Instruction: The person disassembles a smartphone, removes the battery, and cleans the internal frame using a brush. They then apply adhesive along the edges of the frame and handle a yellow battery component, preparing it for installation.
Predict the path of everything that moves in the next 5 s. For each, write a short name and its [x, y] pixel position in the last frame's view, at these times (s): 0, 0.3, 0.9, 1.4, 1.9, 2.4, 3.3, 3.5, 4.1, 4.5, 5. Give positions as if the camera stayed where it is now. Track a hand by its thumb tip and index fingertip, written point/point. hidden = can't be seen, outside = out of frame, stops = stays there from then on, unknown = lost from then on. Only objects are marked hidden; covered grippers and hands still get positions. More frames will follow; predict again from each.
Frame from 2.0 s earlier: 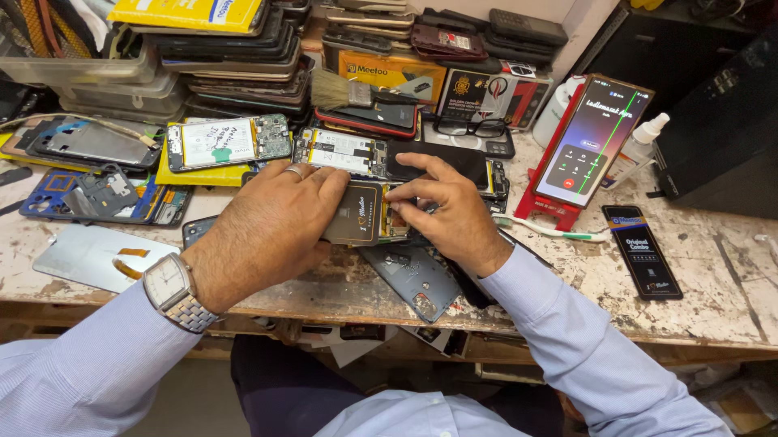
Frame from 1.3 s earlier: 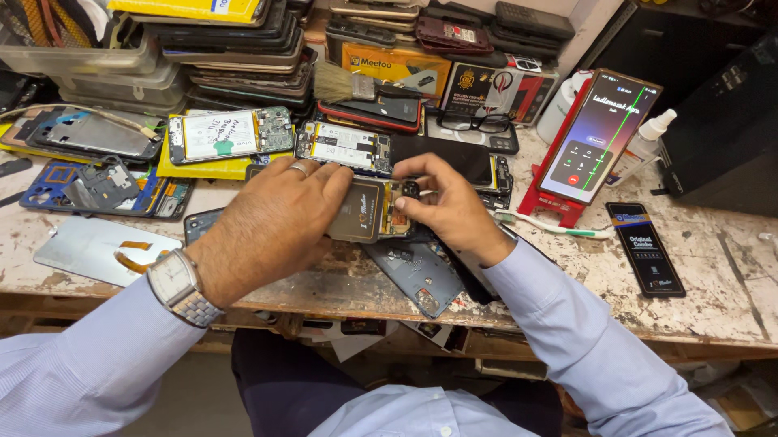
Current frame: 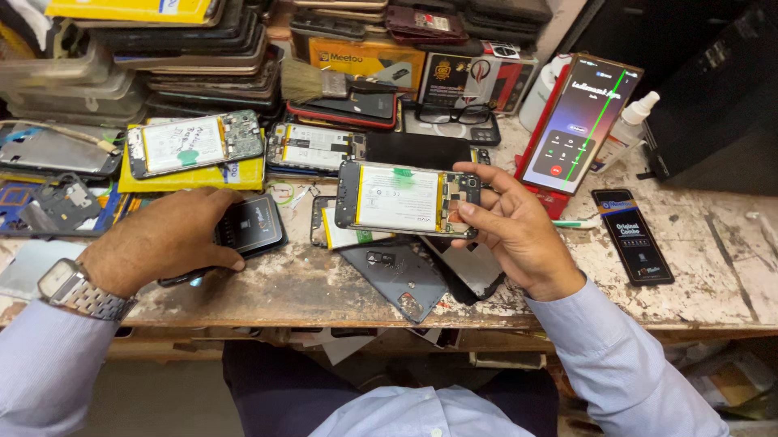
opened smartphone frame: [407, 200] [411, 202] [376, 287] [351, 256] [337, 260] [329, 260] [356, 260] [355, 259] [371, 272] [376, 277] [384, 266]
yellow-edged phone battery with green sticker: [397, 198] [404, 201] [371, 302] [351, 268] [366, 275] [444, 260] [593, 289] [590, 288] [578, 286] stops
Meetoo replacement phone screen: [237, 228] [238, 232] [215, 247] stops
left hand: [242, 265]/[244, 201] [244, 270]/[247, 196] [329, 237]/[419, 265] [312, 249]/[368, 235] [286, 246]/[352, 234] [279, 246]/[361, 229] [341, 247]/[367, 226] [354, 284]/[364, 225] [362, 304]/[380, 251] [370, 301]/[373, 253] [350, 290]/[349, 240]
right hand: [465, 206]/[459, 169] [466, 205]/[459, 164] [391, 240]/[356, 205] [348, 302]/[361, 285] [388, 280]/[396, 283] [456, 266]/[471, 233] [581, 298]/[592, 289] [580, 299]/[590, 290] [485, 299]/[488, 262] [420, 317]/[412, 276] [430, 303]/[419, 264]

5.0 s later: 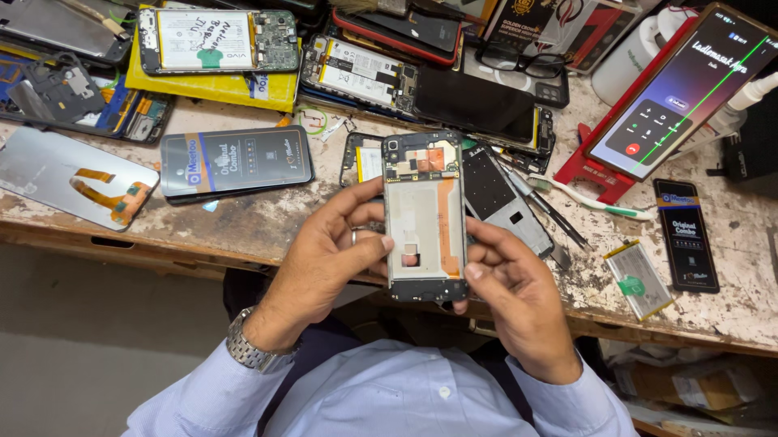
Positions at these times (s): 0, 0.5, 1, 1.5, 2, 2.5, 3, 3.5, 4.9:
opened smartphone frame: [424, 218] [417, 205] [419, 193] [410, 204] [378, 221] [378, 220] [372, 215] [375, 217] [360, 216]
left hand: [385, 239]/[388, 182] [384, 233]/[379, 176] [399, 238]/[385, 176] [363, 203]/[387, 178] [317, 179]/[407, 167] [323, 179]/[393, 168] [317, 169]/[401, 165] [319, 171]/[400, 168] [306, 166]/[385, 168]
right hand: [470, 267]/[462, 222] [460, 262]/[457, 215] [452, 257]/[457, 209] [447, 263]/[445, 214] [433, 245]/[433, 207] [412, 222]/[401, 182] [390, 255]/[382, 208] [379, 284]/[372, 231] [696, 119]/[727, 86]

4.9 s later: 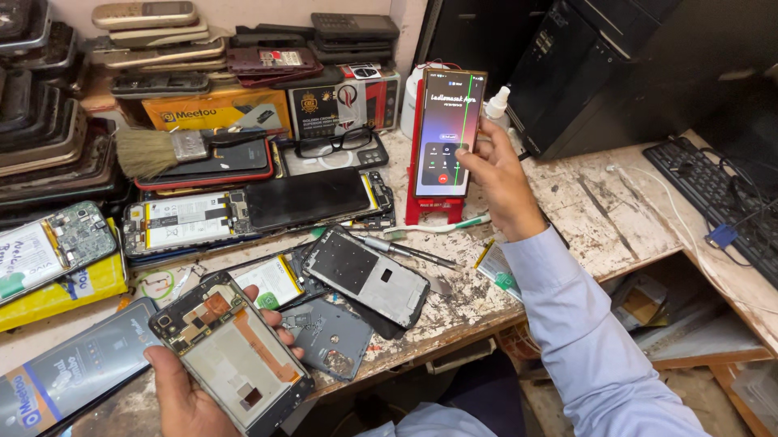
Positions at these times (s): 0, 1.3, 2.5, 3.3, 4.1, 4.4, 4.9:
opened smartphone frame: [231, 356] [229, 352] [231, 363] [230, 354] [226, 348] [223, 352] [201, 356]
left hand: [144, 345]/[243, 295] [141, 345]/[240, 297] [143, 353]/[245, 301] [148, 347]/[234, 291] [146, 353]/[233, 286] [144, 360]/[225, 291] [111, 391]/[203, 310]
right hand: [462, 149]/[472, 115] [443, 179]/[461, 136] [646, 175]/[576, 110] [272, 386]/[248, 349] [311, 371]/[302, 333] [323, 403]/[312, 391] [358, 409]/[348, 398]

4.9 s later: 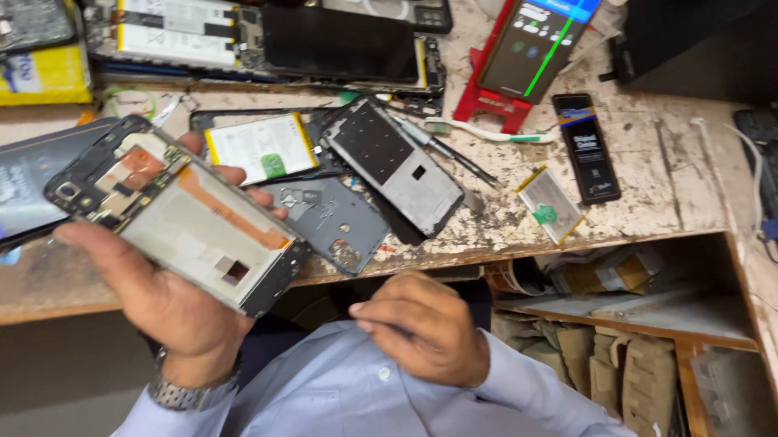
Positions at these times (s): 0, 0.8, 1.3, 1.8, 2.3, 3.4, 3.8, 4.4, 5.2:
opened smartphone frame: [180, 216] [201, 232] [211, 231] [228, 232] [247, 232] [234, 261] [244, 262] [260, 265] [265, 263]
black tweezers: [462, 160] [462, 160] [462, 160] [462, 160] [462, 160] [451, 155] [549, 131] [381, 213] [377, 216]
left hand: [42, 235]/[188, 156] [93, 225]/[201, 151] [88, 218]/[215, 141] [100, 210]/[245, 145] [128, 207]/[234, 154] [106, 192]/[234, 131] [128, 186]/[251, 135] [157, 194]/[264, 157] [165, 197]/[275, 171]
right hand: [364, 321]/[358, 310] [383, 314]/[387, 302] [395, 279]/[404, 272] [334, 287]/[336, 261] [316, 273]/[310, 208] [472, 176]/[486, 170] [537, 153]/[529, 127] [316, 192]/[321, 186] [312, 194]/[313, 188]

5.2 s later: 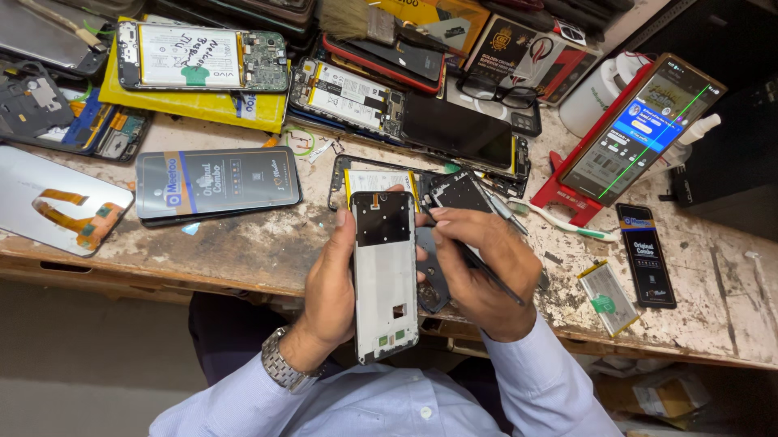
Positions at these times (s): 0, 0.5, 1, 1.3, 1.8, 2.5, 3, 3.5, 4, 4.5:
opened smartphone frame: [385, 277] [380, 274] [377, 274] [376, 274] [374, 275] [370, 272] [372, 269] [373, 263] [373, 251] [374, 241]
black tweezers: [479, 260] [467, 278] [460, 216] [457, 213] [457, 219] [437, 236] [433, 263] [433, 276] [424, 288] [420, 305]
left hand: [338, 211]/[406, 211] [331, 208]/[392, 192] [339, 204]/[406, 209] [342, 207]/[405, 214] [342, 204]/[407, 216] [338, 200]/[402, 195] [344, 200]/[403, 193] [343, 196]/[404, 192] [337, 188]/[402, 201] [326, 183]/[396, 186]
right hand: [439, 231]/[448, 226] [437, 264]/[442, 254] [420, 214]/[432, 199] [415, 210]/[427, 195] [409, 215]/[419, 203] [396, 236]/[406, 225] [391, 261]/[399, 247] [391, 275]/[398, 264] [386, 295]/[393, 284] [381, 322]/[386, 309]

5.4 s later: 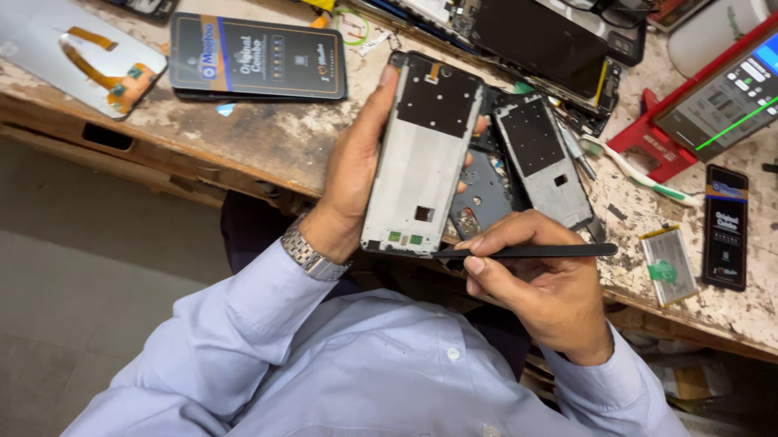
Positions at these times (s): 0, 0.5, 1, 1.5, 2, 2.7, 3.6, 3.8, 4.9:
opened smartphone frame: [422, 155] [414, 162] [406, 165] [399, 160] [400, 163] [411, 171] [419, 192] [404, 183] [396, 166]
black tweezers: [525, 251] [533, 294] [546, 264] [522, 295] [505, 292] [478, 232] [517, 184] [561, 208] [630, 198]
left hand: [381, 76]/[461, 86] [353, 88]/[433, 89] [334, 108]/[413, 89] [324, 109]/[401, 81] [332, 112]/[407, 89] [345, 120]/[412, 98] [366, 112]/[437, 90] [346, 109]/[420, 82] [323, 65]/[419, 41]
right hand: [477, 261]/[483, 249] [487, 272]/[498, 259] [503, 244]/[525, 234] [483, 258]/[502, 251] [465, 246]/[484, 240] [447, 192]/[464, 181] [473, 136]/[490, 122] [523, 152]/[535, 139] [641, 197]/[654, 196]

